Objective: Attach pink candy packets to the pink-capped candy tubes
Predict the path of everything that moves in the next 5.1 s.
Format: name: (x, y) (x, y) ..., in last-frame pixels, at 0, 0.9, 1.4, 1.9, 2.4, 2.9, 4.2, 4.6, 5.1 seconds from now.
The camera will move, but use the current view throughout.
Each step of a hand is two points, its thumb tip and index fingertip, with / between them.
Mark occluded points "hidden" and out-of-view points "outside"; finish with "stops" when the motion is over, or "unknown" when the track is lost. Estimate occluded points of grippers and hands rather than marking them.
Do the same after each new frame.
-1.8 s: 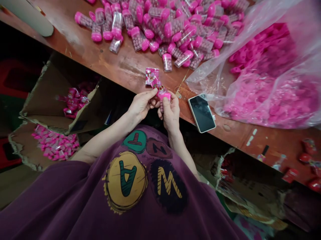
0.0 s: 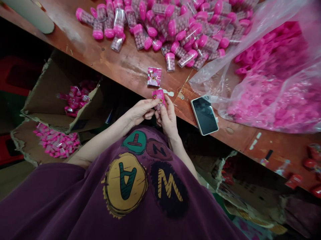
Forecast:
pink candy packet: hidden hidden hidden hidden hidden hidden (135, 81) (142, 85) (150, 91)
pink candy packet: hidden hidden hidden hidden hidden hidden (121, 78) (127, 74) (137, 72)
left hand: (163, 99)/(159, 107) (114, 91)/(119, 93) (160, 86)/(155, 92) (157, 87)/(154, 91) (143, 86)/(140, 94) (159, 92)/(152, 98) (122, 74)/(119, 84) (128, 69)/(125, 79) (139, 67)/(133, 76)
right hand: (163, 104)/(164, 93) (155, 84)/(151, 77) (163, 89)/(164, 83) (168, 86)/(170, 80) (166, 100)/(164, 95) (160, 93)/(162, 85) (138, 82)/(138, 71) (134, 80)/(136, 70) (169, 65)/(174, 56)

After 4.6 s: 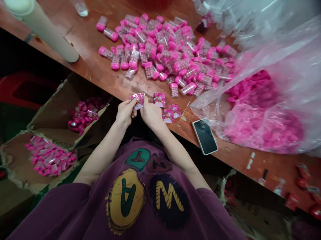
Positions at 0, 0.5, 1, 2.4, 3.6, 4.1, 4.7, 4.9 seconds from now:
pink-capped candy tube: (174, 90) (175, 90) (180, 117) (172, 134) (169, 136) (168, 133) (174, 133) (172, 134)
pink candy packet: (151, 111) (157, 116) stops
pink candy packet: (137, 100) (149, 101) (169, 120) (170, 122) (164, 124) stops
left hand: (139, 96)/(136, 104) (151, 97)/(146, 104) (169, 114)/(164, 121) (179, 128)/(172, 133) (175, 134)/(168, 138) (166, 119)/(161, 127) stops
right hand: (143, 105)/(145, 96) (173, 94)/(177, 87) (171, 119)/(175, 118) (171, 134)/(171, 121) (167, 138)/(165, 122) (171, 132)/(168, 123) (173, 136)/(173, 126) (170, 137)/(172, 127)

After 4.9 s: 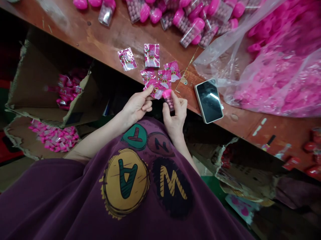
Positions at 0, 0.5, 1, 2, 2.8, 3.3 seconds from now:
pink-capped candy tube: (169, 99) (166, 101) (166, 101) (158, 100) hidden hidden
pink candy packet: (148, 77) (148, 77) (148, 77) (148, 77) (145, 79) (160, 76)
left hand: (158, 81)/(152, 94) (165, 91)/(156, 99) (169, 90)/(163, 103) (162, 95)/(157, 104) (148, 78)/(144, 89) (165, 76)/(158, 88)
right hand: (166, 104)/(168, 90) (162, 109)/(163, 94) (164, 105)/(166, 91) (152, 104)/(155, 92) (153, 90)/(151, 81) (162, 80)/(162, 74)

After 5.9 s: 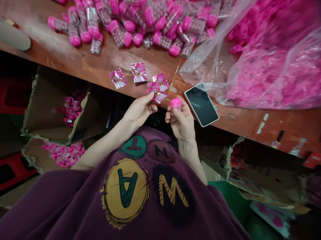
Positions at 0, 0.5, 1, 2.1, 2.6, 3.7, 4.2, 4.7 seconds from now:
pink-capped candy tube: (175, 109) (167, 110) (167, 113) (161, 114) (160, 114) hidden hidden hidden
pink candy packet: (153, 87) (153, 87) (153, 87) (153, 87) (153, 87) (143, 100) (144, 98) (140, 95)
pink candy packet: (159, 96) (155, 100) (154, 98) (153, 100) (157, 103) hidden hidden hidden
left hand: (156, 90)/(155, 98) (154, 93)/(155, 102) (154, 92)/(153, 103) (163, 102)/(160, 110) (168, 107)/(163, 115) (146, 100)/(147, 106) (150, 95)/(148, 100) (143, 91)/(140, 97)
right hand: (173, 108)/(175, 98) (169, 106)/(171, 96) (169, 108)/(170, 100) (161, 113)/(165, 105) (162, 116)/(167, 106) (150, 108)/(147, 102) (149, 95)/(149, 89) (179, 50)/(174, 50)

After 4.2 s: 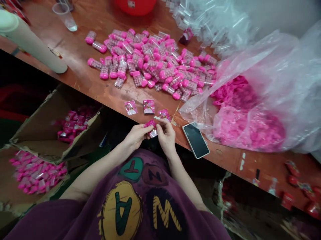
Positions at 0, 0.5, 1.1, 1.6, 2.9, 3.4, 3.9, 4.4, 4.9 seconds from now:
pink-capped candy tube: (171, 91) (171, 91) (177, 118) (172, 138) (174, 138) (173, 141) (172, 144) (171, 147) (167, 147)
pink candy packet: (151, 128) (149, 125) (146, 125) (157, 137) (149, 129) (171, 126) (201, 123) (158, 134) (157, 133)
left hand: (157, 127)/(154, 131) (151, 122)/(148, 126) (149, 119)/(145, 125) (160, 130)/(157, 136) (149, 121)/(147, 130) unknown
right hand: (156, 126)/(156, 122) (179, 98)/(175, 96) (167, 115)/(169, 115) (163, 134)/(168, 132) (169, 136)/(171, 135) unknown

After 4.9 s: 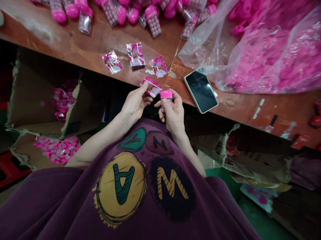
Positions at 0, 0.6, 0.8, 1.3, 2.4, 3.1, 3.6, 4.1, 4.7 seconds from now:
pink-capped candy tube: (166, 101) (165, 103) (165, 102) (168, 101) (161, 102) (160, 97) (158, 95) (155, 96) (155, 99)
left hand: (150, 77)/(150, 89) (151, 78)/(149, 91) (152, 79)/(153, 92) (153, 79)/(151, 93) (166, 85)/(160, 99) (164, 82)/(161, 94) (160, 85)/(158, 93) (158, 85)/(156, 94) (159, 89)/(158, 99)
right hand: (164, 96)/(167, 91) (166, 98)/(165, 94) (167, 97)/(166, 93) (169, 97)/(168, 93) (163, 98)/(164, 89) (163, 101)/(166, 91) (161, 99)/(163, 91) (157, 98)/(160, 91) (156, 102)/(160, 91)

